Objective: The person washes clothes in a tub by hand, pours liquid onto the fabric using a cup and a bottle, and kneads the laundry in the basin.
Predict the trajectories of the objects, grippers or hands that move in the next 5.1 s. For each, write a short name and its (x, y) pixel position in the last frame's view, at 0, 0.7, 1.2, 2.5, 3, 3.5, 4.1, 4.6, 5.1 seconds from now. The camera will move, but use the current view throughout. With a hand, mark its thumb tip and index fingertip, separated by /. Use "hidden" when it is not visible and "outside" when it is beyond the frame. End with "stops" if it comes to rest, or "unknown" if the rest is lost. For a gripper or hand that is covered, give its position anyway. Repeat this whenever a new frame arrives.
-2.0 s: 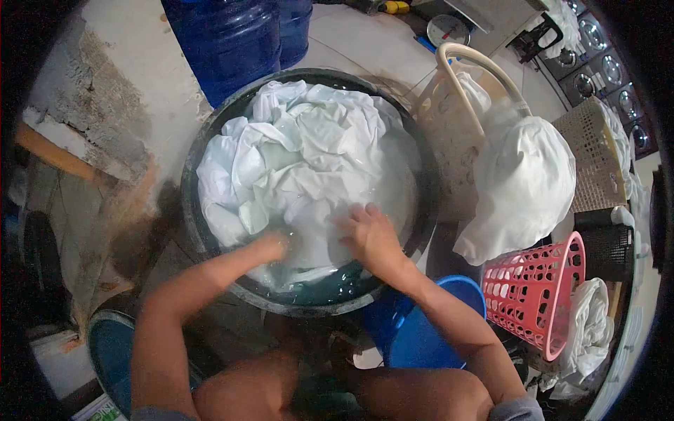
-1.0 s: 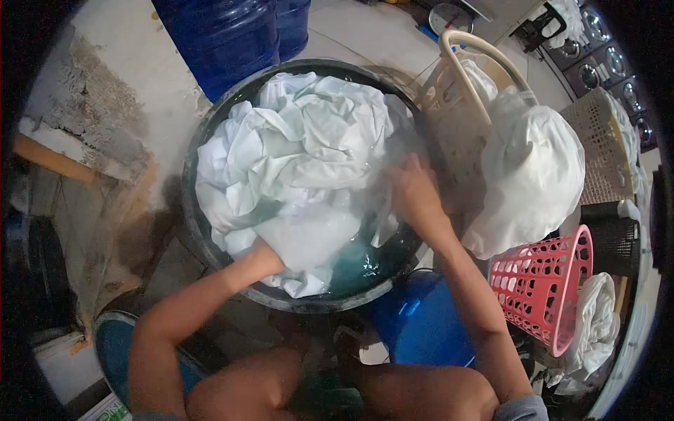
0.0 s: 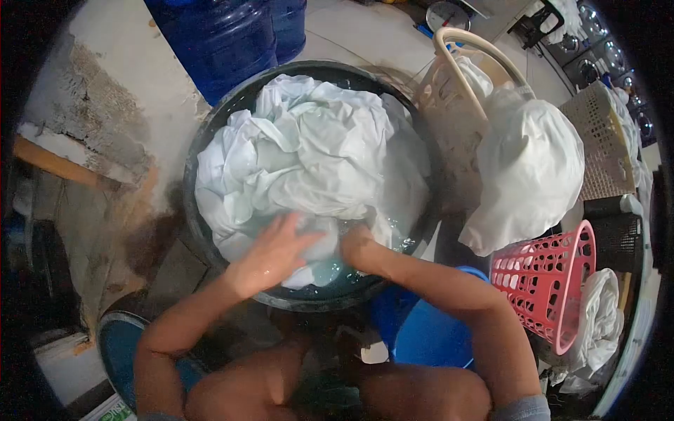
cream-white cloth: (529, 172) (529, 172) (547, 175) (293, 184) (330, 191) (312, 193) (352, 199) (404, 146) (318, 82)
pile of wet white laundry: (307, 168) (311, 164) (301, 132) stops
left hand: (303, 260)/(320, 230) (363, 253)/(370, 242) (360, 254)/(369, 231) (250, 202)/(256, 173) unknown
right hand: (350, 254)/(347, 250) (431, 206)/(431, 194) (602, 168)/(599, 162) (371, 228)/(351, 207) (327, 247)/(306, 225) (412, 191)/(400, 178) (451, 202)/(447, 154) (556, 137)/(585, 120) unknown

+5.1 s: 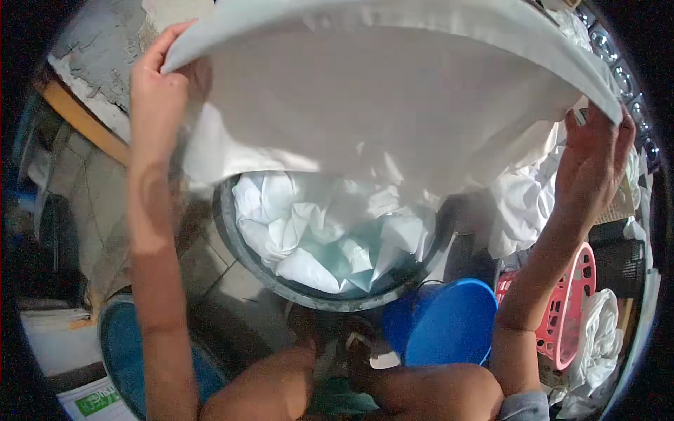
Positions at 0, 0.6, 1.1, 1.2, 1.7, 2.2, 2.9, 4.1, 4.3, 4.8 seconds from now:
cream-white cloth: (384, 105) (344, 220) (343, 217) (342, 220) (347, 227) (341, 232) (342, 226) (358, 224) (358, 224) hidden
bright white cloth: (524, 205) (524, 205) (524, 205) (524, 205) (524, 205) (524, 205) (524, 205) (539, 193) (573, 187) (386, 220)
left hand: (183, 73)/(202, 27) (294, 274)/(307, 254) (311, 267)/(316, 263) (314, 265)/(316, 260) (309, 281)/(316, 271) (318, 233)/(333, 211) (309, 233)/(322, 196) (343, 270)/(359, 243) (347, 285)/(370, 267) (348, 218)/(364, 212)
right hand: (613, 118)/(614, 98) (391, 275)/(389, 248) (377, 262)/(377, 259) (379, 262)/(379, 260) (389, 260)/(380, 244) (378, 222)/(363, 207) (380, 231)/(372, 207) (541, 195)/(554, 185) (595, 190)/(593, 189) (367, 203)/(347, 189)

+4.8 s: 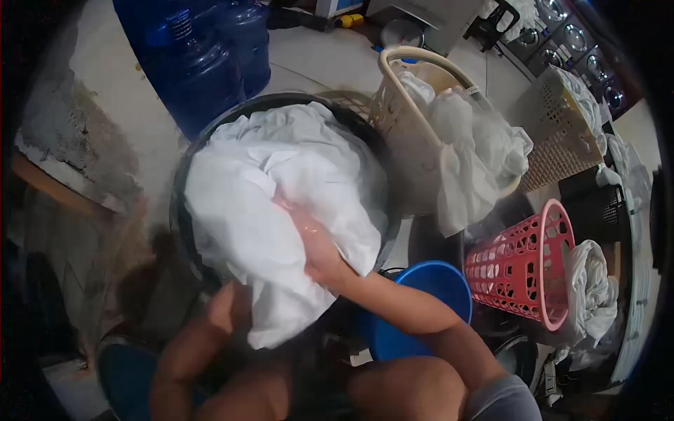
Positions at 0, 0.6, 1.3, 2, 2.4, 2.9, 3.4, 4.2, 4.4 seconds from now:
bright white cloth: (276, 226) (279, 170) (304, 207) (276, 227) (279, 225) (291, 233) (285, 236) (293, 231) (287, 231)
left hand: (276, 226)/(296, 216) (179, 196)/(179, 171) (249, 217)/(248, 208) (190, 221)/(187, 197) (259, 276)/(259, 242) (273, 259)/(273, 240) (256, 271)/(256, 253) (266, 211)/(279, 190) (266, 205)/(275, 191)
right hand: (280, 210)/(266, 199) (410, 161)/(402, 152) (351, 252)/(328, 213) (353, 245)/(336, 195) (325, 280)/(298, 244) (316, 274)/(303, 255) (299, 235)/(281, 219) (308, 220)/(294, 210) (331, 256)/(302, 238)

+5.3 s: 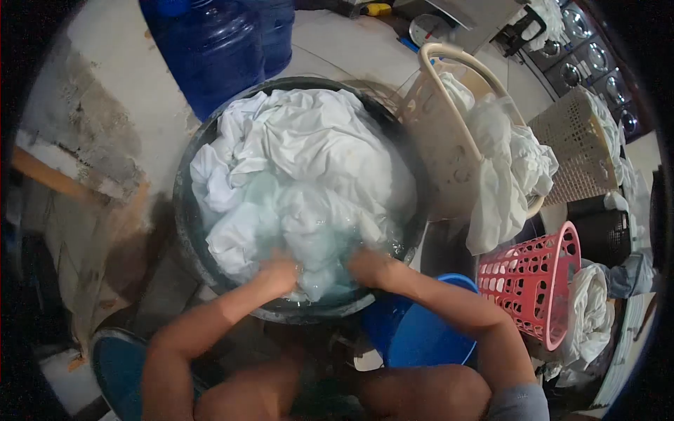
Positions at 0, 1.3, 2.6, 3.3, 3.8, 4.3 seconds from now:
bright white cloth: (305, 226) (317, 242) hidden hidden hidden hidden
off-white cloth: hidden (530, 157) (272, 246) (278, 183) (274, 157) (292, 238)
left hand: (293, 286)/(296, 272) (277, 208)/(290, 177) (215, 193)/(205, 190) (82, 152)/(89, 135) (34, 137)/(39, 124) (249, 291)/(246, 272)
right hand: (358, 276)/(356, 270) (586, 168)/(587, 149) (351, 260)/(360, 242) (460, 210)/(476, 160) (595, 164)/(599, 146) (366, 276)/(346, 256)

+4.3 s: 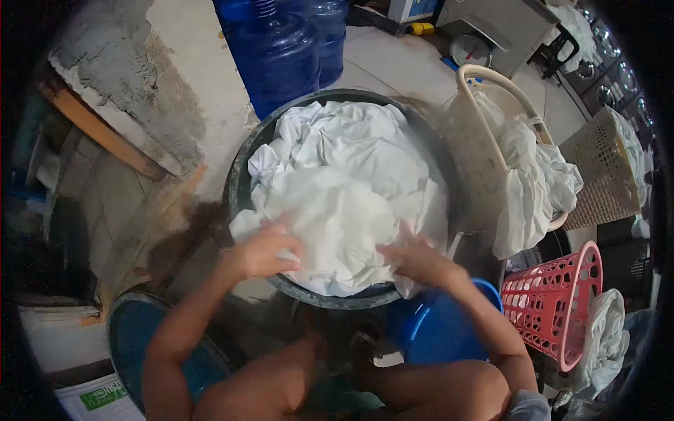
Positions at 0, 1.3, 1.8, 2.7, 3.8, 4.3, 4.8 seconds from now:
off-white cloth: (337, 226) (339, 212) (355, 142) (334, 221) (362, 221) (346, 222) (345, 226)
left hand: (291, 268)/(290, 252) (288, 229)/(280, 230) (104, 88)/(125, 75) (304, 239)/(316, 192) (290, 252)/(306, 193) (302, 219)/(305, 198) (298, 245)/(313, 195)
right hand: (398, 269)/(383, 249) (414, 235)/(412, 231) (587, 154)/(583, 131) (377, 260)/(365, 226) (306, 227)/(309, 220) (364, 249)/(342, 232) (379, 246)/(354, 219)

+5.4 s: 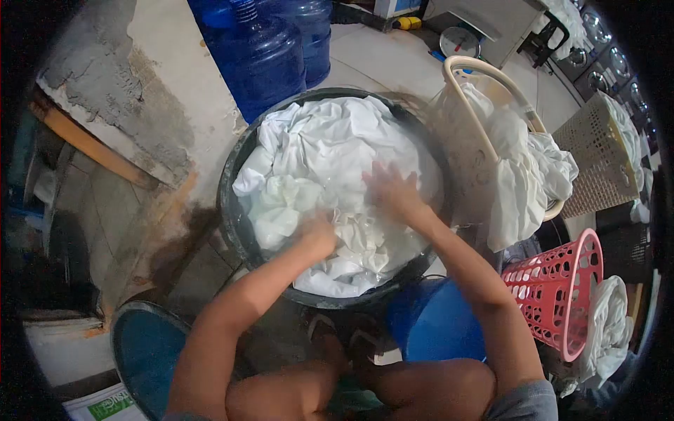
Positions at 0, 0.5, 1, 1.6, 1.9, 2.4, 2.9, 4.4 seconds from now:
off-white cloth: (342, 232) (332, 216) stops
pile of wet white laundry: (332, 151) (333, 145) (328, 144) (325, 142) (317, 138) (315, 145) (322, 139) (340, 136)
left hand: (331, 241)/(319, 214) (319, 176)/(326, 154) (332, 173)/(330, 157) (324, 173)/(327, 168) (320, 162)/(322, 150) (324, 174)/(322, 151) (321, 168)/(317, 162) (267, 225)/(281, 195)
right hand: (372, 203)/(366, 174) (366, 191)/(362, 188) (376, 194)/(373, 190) (367, 175)/(349, 159) (364, 180)/(354, 174) (366, 181)/(363, 176) (345, 147)/(340, 135) (403, 208)/(394, 194)

